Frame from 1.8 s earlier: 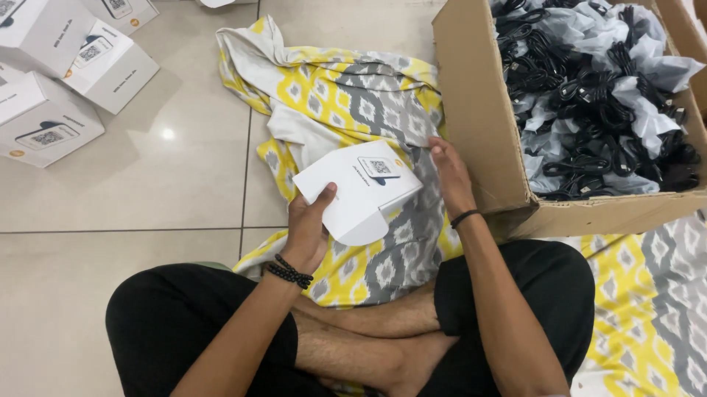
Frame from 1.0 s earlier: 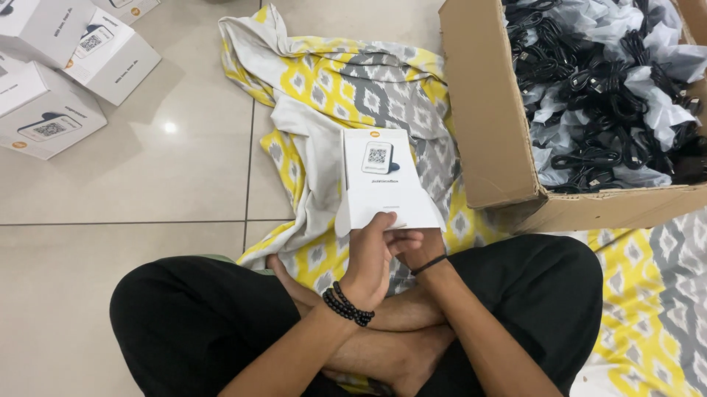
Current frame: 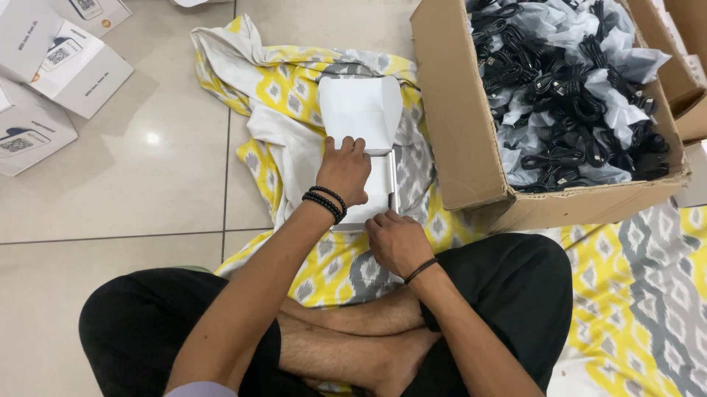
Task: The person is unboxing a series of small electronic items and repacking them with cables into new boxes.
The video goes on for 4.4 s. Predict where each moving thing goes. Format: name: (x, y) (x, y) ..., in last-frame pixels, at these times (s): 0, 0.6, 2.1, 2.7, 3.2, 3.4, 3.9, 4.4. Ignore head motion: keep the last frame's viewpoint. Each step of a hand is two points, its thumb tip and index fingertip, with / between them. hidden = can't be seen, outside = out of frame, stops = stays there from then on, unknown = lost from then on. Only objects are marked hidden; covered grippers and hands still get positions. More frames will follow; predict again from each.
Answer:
white cardboard insert: (373, 182) (271, 156) (258, 194) stops
coiled black cable: hidden hidden (395, 181) (338, 186) (338, 186) hidden hidden hidden
power adapter in translucent wrap: hidden hidden (325, 146) (344, 204) (359, 202) (362, 195) (366, 176) (363, 177)
left hand: (359, 192)/(357, 170) (268, 177)/(244, 148) (333, 122)/(336, 130) (334, 200)/(328, 177) (340, 207)/(340, 198) (341, 195)/(343, 183) (345, 195)/(340, 168) (337, 192)/(325, 158)
right hand: (374, 239)/(377, 235) (368, 237)/(380, 213) (379, 198)/(381, 174) (354, 225)/(355, 204) (358, 215)/(354, 204) (362, 194)/(366, 201) (368, 171)/(371, 176) (365, 188)/(379, 166)

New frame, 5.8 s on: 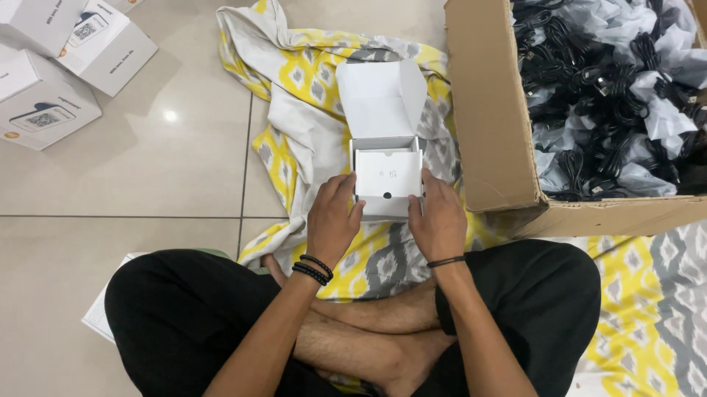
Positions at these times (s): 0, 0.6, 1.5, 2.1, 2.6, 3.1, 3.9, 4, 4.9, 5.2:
white product box with QR picture: (386, 171) (384, 169) (383, 167) (386, 168) (385, 165) (391, 155) (395, 169) (394, 171) (392, 179) (393, 170)
left hand: (362, 204)/(353, 175) (394, 203)/(395, 160) (389, 210)/(408, 173) (384, 188)/(400, 172) (380, 153)/(377, 132) (321, 97)/(358, 96) (346, 133)/(365, 120) (347, 135)/(366, 120) (354, 170)/(352, 143) (347, 155)/(361, 118)
right hand: (415, 195)/(427, 167) (415, 203)/(425, 176) (414, 213)/(424, 178) (411, 215)/(425, 179) (421, 172)/(430, 152) (481, 107)/(428, 106) (461, 144)/(432, 122) (460, 144)/(432, 123) (438, 173)/(436, 153) (468, 173)/(441, 137)

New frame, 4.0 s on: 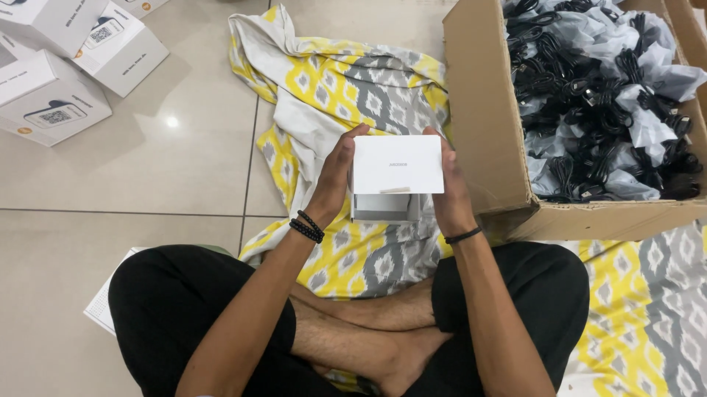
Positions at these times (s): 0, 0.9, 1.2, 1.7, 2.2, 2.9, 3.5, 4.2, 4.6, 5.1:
white product box with QR picture: (392, 176) (390, 184) (392, 174) (404, 164) outside hidden hidden hidden hidden hidden
white product box with QR picture: (103, 300) (103, 300) (103, 300) (103, 300) (103, 300) (103, 300) (184, 129) (393, 160) (378, 180) (376, 167)
left hand: (348, 141)/(366, 127) (354, 174)/(352, 149) (348, 158)/(362, 125) (381, 190)/(360, 140) outside (75, 332)/(19, 322) (139, 112)/(155, 100) (372, 236)/(366, 243) (402, 238)/(393, 213) (390, 235)/(384, 202)
right hand: (455, 152)/(429, 132) (434, 179)/(433, 161) (461, 178)/(437, 145) (435, 190)/(447, 152) outside (244, 206)/(233, 206) (229, 182)/(223, 109) (418, 174)/(408, 158) (406, 206)/(385, 193) (377, 137)/(368, 120)

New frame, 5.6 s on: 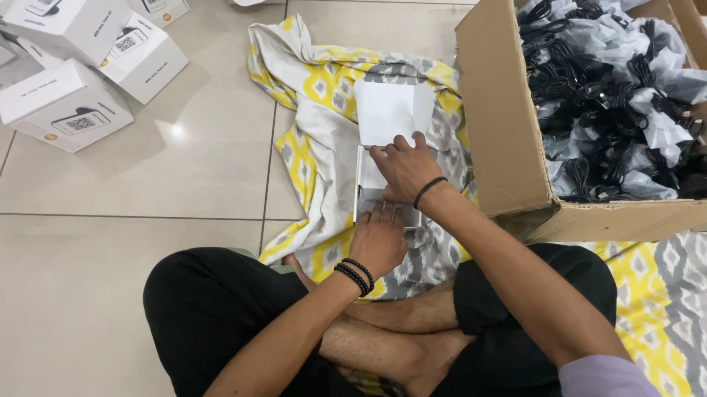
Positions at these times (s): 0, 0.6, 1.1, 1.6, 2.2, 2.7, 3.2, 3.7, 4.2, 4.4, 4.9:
white cardboard insert: (381, 176) (294, 192) (304, 187) (304, 187) (304, 187) (304, 187) (304, 187) (304, 187) (300, 190) (317, 162) (401, 175)
power adapter in translucent wrap: hidden (653, 129) (653, 129) (657, 126) (382, 153) (395, 188) (390, 193) (396, 182) (397, 184) (397, 184) hidden
left hand: (403, 241)/(394, 215) (400, 244)/(400, 225) (547, 180)/(546, 170) (631, 142)/(654, 128) (371, 159)/(359, 131) (385, 174)/(387, 167) (370, 200)/(373, 172) (375, 204)/(369, 169) (309, 206)/(288, 194) (316, 202)/(287, 175) (363, 200)/(361, 181)
right hand: (391, 185)/(380, 153) (317, 195)/(301, 183) (575, 175)/(592, 173) (554, 162)/(566, 166) (430, 177)/(427, 162) (390, 211)/(392, 186) (388, 193)/(386, 200) (391, 180)/(393, 178) (333, 192)/(335, 165) (350, 175)/(360, 151) (423, 197)/(429, 179)

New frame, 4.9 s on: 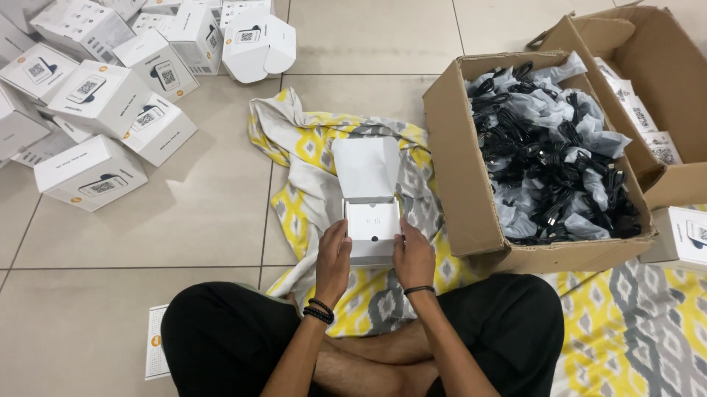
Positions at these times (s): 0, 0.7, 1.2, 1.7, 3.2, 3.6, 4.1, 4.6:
white cardboard insert: (371, 222) (380, 222) (381, 223) (366, 239) (366, 239) (366, 239) hidden hidden
left hand: (347, 240)/(346, 223) (375, 241)/(380, 216) (368, 235)/(377, 220) (362, 192)/(348, 171) (342, 184)/(354, 174) (342, 188)/(353, 180) (357, 219)/(359, 201) (342, 214)/(348, 192)
right hand: (399, 235)/(404, 220) (397, 244)/(401, 218) (393, 258)/(401, 224) (411, 175)/(403, 176) (404, 186)/(400, 173) (403, 191)/(398, 178) (409, 216)/(398, 205) (428, 220)/(420, 201)

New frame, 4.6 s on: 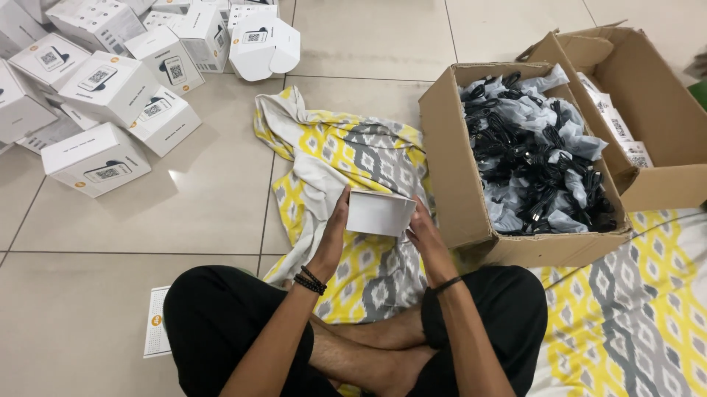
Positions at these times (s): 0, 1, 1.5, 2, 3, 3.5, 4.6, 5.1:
white product box with QR picture: (379, 213) (673, 259) (683, 266) stops
white product box with QR picture: (157, 321) hidden hidden (176, 319) (403, 214) (401, 209) (395, 223) (401, 204)
white cardboard insert: hidden hidden hidden hidden hidden hidden (418, 181) (324, 203)
left hand: (342, 206)/(347, 187) (654, 287)/(641, 232) (523, 313)/(527, 272) (165, 344)/(158, 345) (396, 275)/(395, 224) (394, 244)/(393, 237) (397, 206)/(389, 174) (321, 205)/(298, 190)
right hand: (421, 214)/(414, 198) outside (636, 257)/(631, 252) (243, 278)/(236, 269) (436, 230)/(441, 226) (398, 259)/(405, 238) (395, 257)/(399, 226) (472, 221)/(476, 210)

